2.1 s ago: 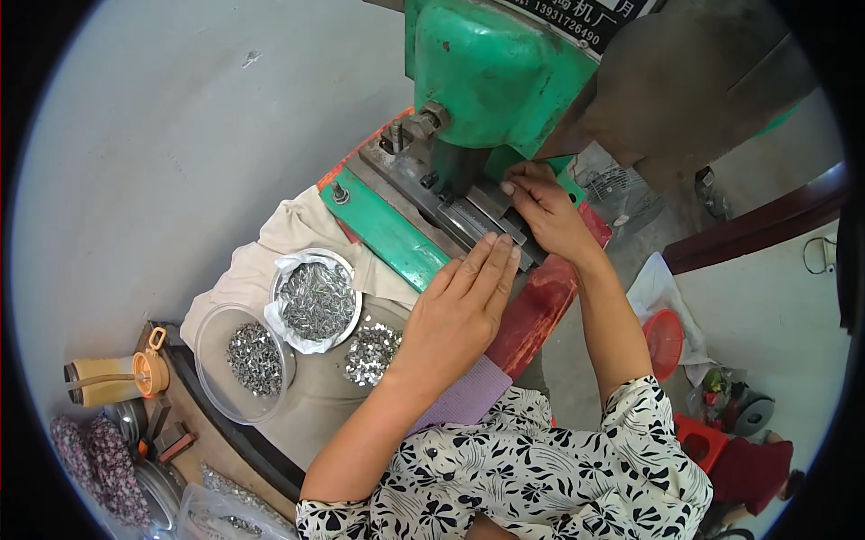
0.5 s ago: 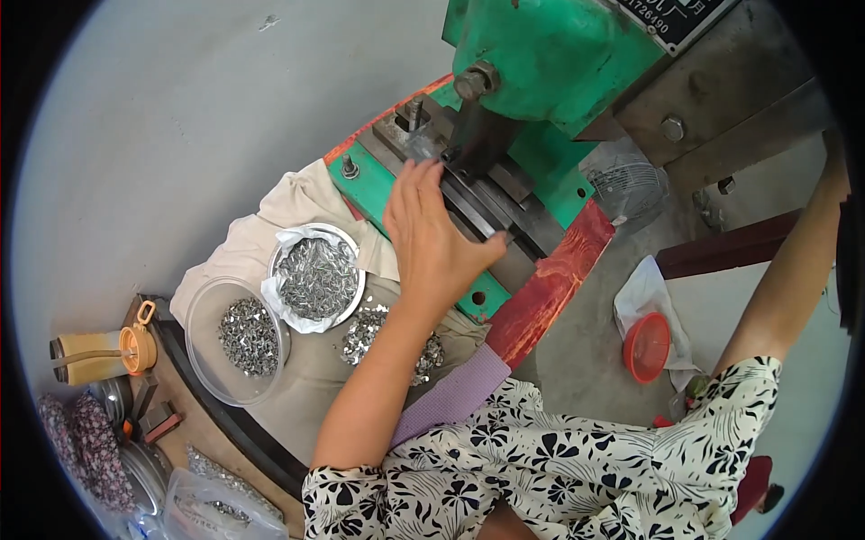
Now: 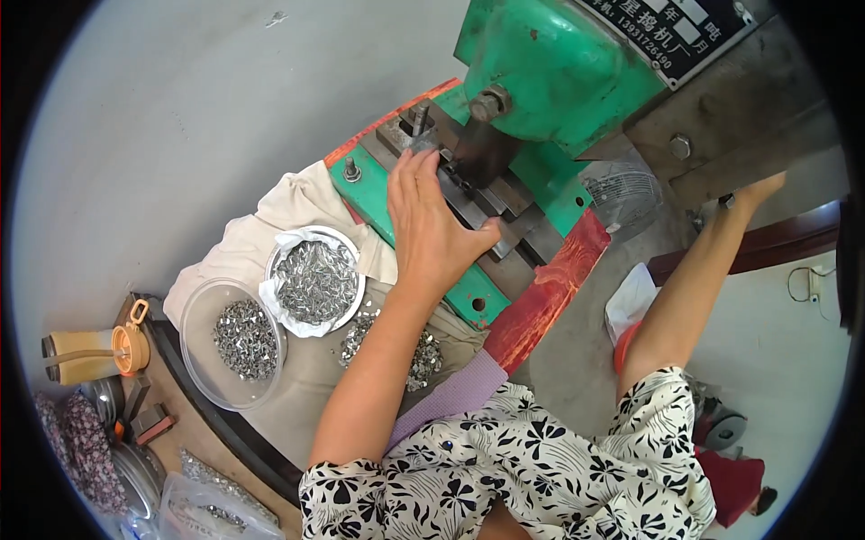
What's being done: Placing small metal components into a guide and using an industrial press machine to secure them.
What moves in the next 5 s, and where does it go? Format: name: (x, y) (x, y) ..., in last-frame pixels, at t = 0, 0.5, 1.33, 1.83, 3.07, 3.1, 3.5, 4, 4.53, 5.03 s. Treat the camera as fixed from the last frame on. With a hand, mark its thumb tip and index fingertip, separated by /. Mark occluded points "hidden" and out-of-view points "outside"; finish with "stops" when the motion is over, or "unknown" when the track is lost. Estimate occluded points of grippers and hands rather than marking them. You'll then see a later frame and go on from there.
slotted metal guide bar: (459, 200) (478, 219) (493, 227) (511, 225) (249, 358) (275, 374) (432, 413) (427, 412) (417, 418) (417, 418)
flat plain metal bar: (466, 196) (485, 213) (500, 221) (517, 221) (335, 355) (362, 355) (515, 340) (509, 322) (500, 327) (500, 327)
left hand: (482, 219)/(435, 149) (488, 243)/(440, 175) (485, 273)/(446, 198) (482, 312)/(477, 264) (242, 401)/(236, 371) (265, 408)/(263, 379) (403, 421)/(406, 411) (394, 433)/(389, 417) (369, 398)/(367, 378) (351, 396)/(347, 385)

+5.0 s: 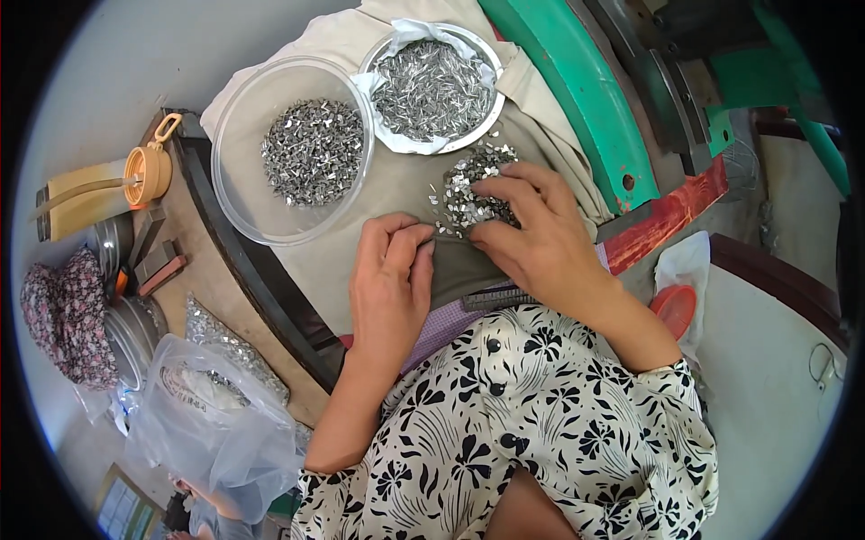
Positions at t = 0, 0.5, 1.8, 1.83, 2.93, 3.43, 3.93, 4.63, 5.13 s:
left hand: (426, 250)/(426, 234) (427, 250)/(424, 238) (434, 244)/(431, 229) (435, 243)/(432, 228) (426, 237)/(420, 225) (444, 230)/(438, 220) (446, 289)/(448, 279) (446, 284)/(444, 271) (451, 297)/(447, 285)
right hand: (490, 246)/(485, 230) (470, 239)/(467, 227) (487, 245)/(482, 238) (487, 245)/(482, 238) (461, 227)/(463, 216) (505, 284)/(504, 277) (516, 307)/(516, 297) (459, 218)/(456, 209) (482, 252)/(480, 246)

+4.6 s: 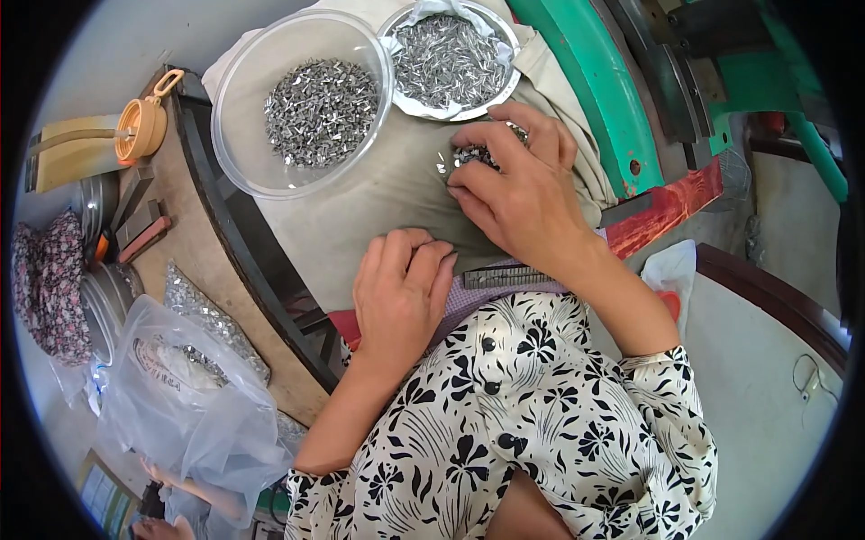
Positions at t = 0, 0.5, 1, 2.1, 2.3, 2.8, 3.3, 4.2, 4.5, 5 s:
slotted metal guide bar: (504, 277) (504, 277) (499, 279) (511, 277) (505, 275) (509, 276) (502, 276) (491, 277) (503, 274) (483, 279)
left hand: (444, 262)/(443, 247) (448, 277)/(446, 262) (465, 295)/(468, 276) (471, 296)/(472, 269) (462, 298)/(464, 272) (472, 293)/(468, 279) (467, 296)/(469, 279) (456, 296)/(455, 279) (461, 290)/(463, 277) (457, 298)/(447, 275)
right hand: (463, 194)/(461, 183) (484, 230)/(485, 222) (518, 293)/(520, 278) (468, 202)/(466, 189) (464, 182)/(468, 180) (452, 191)/(455, 180) (473, 208)/(476, 198) (518, 287)/(517, 287) (511, 242)/(516, 237) (507, 272)/(512, 266)

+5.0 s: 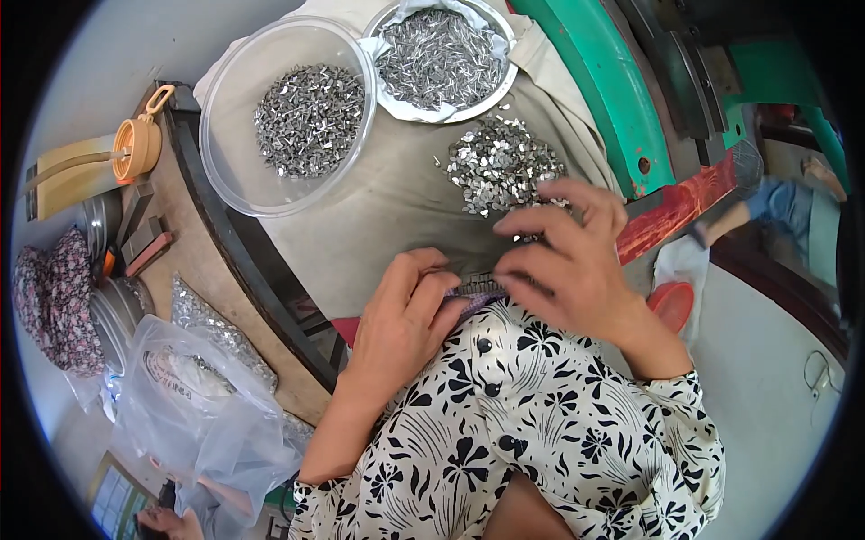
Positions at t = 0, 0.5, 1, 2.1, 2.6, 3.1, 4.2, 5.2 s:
slotted metal guide bar: (485, 285) (490, 282) (510, 281) (500, 284) (517, 272) (501, 282) (521, 277) (511, 281)
large translucent plastic bag: (207, 404) (207, 404) (207, 404) (207, 404) (207, 404) hidden (234, 400) (152, 326)
left hand: (461, 303)/(450, 280) (459, 306)/(453, 276) (471, 306)/(466, 282) (468, 314)/(468, 296) (405, 355)/(406, 331) (441, 309)/(447, 291) (227, 439)/(207, 429) (111, 343)/(108, 346)
right hand: (511, 276)/(515, 270) (496, 256)/(495, 248) (494, 224)/(491, 216) (530, 292)/(528, 280) (541, 275)/(536, 268) (536, 294)/(536, 277) (552, 259)/(545, 253) (540, 262)/(538, 253)

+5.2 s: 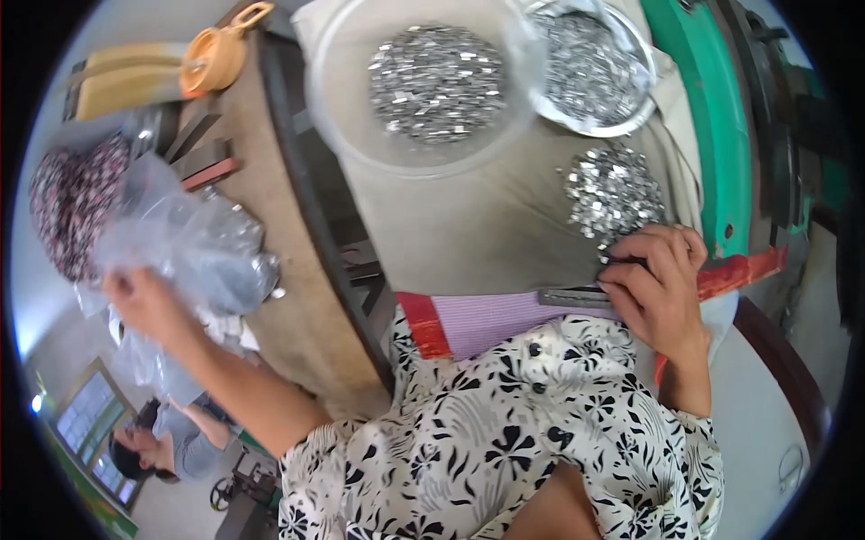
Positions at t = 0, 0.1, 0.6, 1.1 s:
large translucent plastic bag: (182, 250) (175, 271) (189, 310) (189, 310)
left hand: (134, 261)/(130, 263) (124, 285)/(101, 304) (433, 318)/(432, 302) (405, 312)/(398, 307)
right hand: (610, 286)/(613, 279) (608, 291)/(614, 279) (604, 310)/(610, 299) (598, 313)/(603, 304)

